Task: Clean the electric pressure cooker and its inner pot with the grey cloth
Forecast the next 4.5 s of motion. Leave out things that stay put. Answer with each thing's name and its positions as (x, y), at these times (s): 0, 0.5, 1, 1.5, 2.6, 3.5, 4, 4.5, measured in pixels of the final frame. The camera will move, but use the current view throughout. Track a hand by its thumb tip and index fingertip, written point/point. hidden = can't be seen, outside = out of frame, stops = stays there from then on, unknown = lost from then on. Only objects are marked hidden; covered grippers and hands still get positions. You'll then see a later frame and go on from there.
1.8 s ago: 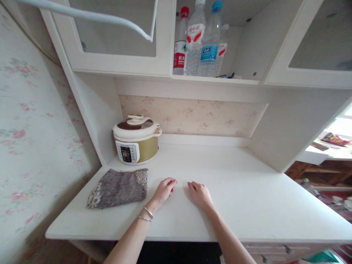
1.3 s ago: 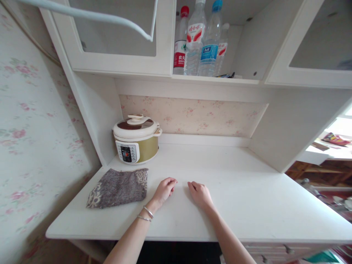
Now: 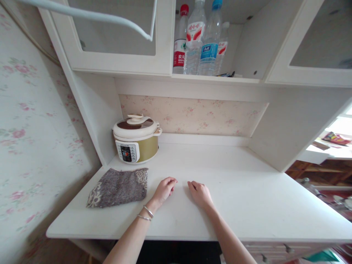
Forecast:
gold and white pressure cooker body: (137, 147) (137, 147) (137, 147) (137, 147) (141, 143) (185, 149) (186, 148) (185, 145)
white and brown cooker lid: (135, 126) (135, 126) (135, 126) (135, 126) (138, 125) (186, 130) (187, 128) (186, 127)
left hand: (177, 181)/(178, 185) (176, 181)/(178, 185) (177, 181)/(178, 185) (176, 179)/(177, 183) (174, 173)/(176, 178) (175, 173)/(177, 178) (170, 148)/(167, 145) (171, 147)/(168, 144)
right hand: (190, 182)/(190, 191) (189, 182)/(190, 191) (190, 182)/(190, 191) (190, 181)/(191, 191) (157, 130)/(157, 131) (207, 131)/(207, 132) (201, 154)/(202, 149) (199, 153)/(201, 145)

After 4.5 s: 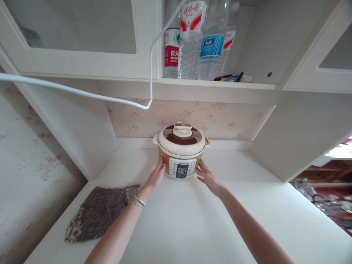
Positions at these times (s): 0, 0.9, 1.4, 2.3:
grey patterned cloth: (102, 212) (115, 212) (221, 199) (218, 198)
left hand: (165, 164)/(162, 157) (117, 193)/(118, 190) (150, 180)/(153, 179) (158, 145)/(161, 141)
right hand: (196, 171)/(199, 159) (128, 232)/(122, 226) (248, 221)/(237, 208) (170, 126)/(177, 124)

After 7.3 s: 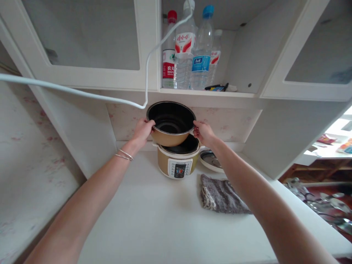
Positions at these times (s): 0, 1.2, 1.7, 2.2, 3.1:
grey patterned cloth: (223, 196) (223, 196) (223, 196) (228, 202) (117, 179)
gold inner pot with black lining: (171, 123) (131, 176) (131, 176) (134, 180) (133, 181)
left hand: (155, 123)/(151, 123) (117, 183)/(111, 186) (115, 183)/(113, 185) (112, 183)/(113, 182) (109, 178)/(114, 178)
right hand: (193, 121)/(196, 125) (153, 173)/(151, 168) (215, 191)/(213, 181) (226, 212)/(222, 197) (133, 183)/(121, 182)

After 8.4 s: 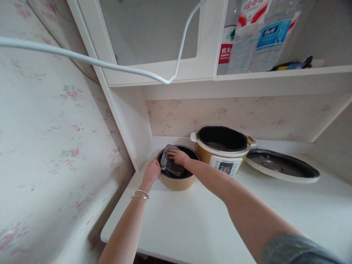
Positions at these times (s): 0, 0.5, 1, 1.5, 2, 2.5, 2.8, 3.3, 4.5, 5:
grey patterned cloth: (171, 161) (171, 167) (201, 141) (198, 165) (186, 167) (186, 168) (185, 168) (187, 170) (190, 173) (191, 172)
gold inner pot with black lining: (178, 168) (177, 168) (172, 169) (168, 166) (164, 160) (164, 161) (165, 160) (164, 164) (171, 159) (168, 161)
left hand: (158, 161)/(160, 163) (157, 164)/(158, 161) (158, 176)/(159, 170) (161, 175)/(159, 174) (173, 168)/(172, 169) (152, 169)/(155, 165) (167, 169)/(167, 168) (152, 168)/(155, 162) (171, 169)/(172, 168) (156, 161)/(157, 156)
right hand: (177, 164)/(172, 166) (170, 169)/(170, 166) (205, 144)/(204, 134) (207, 179)/(206, 159) (184, 170)/(189, 160) (182, 168)/(185, 161) (181, 170)/(184, 163) (183, 169)/(186, 162) (184, 176)/(185, 168) (189, 174)/(190, 164)

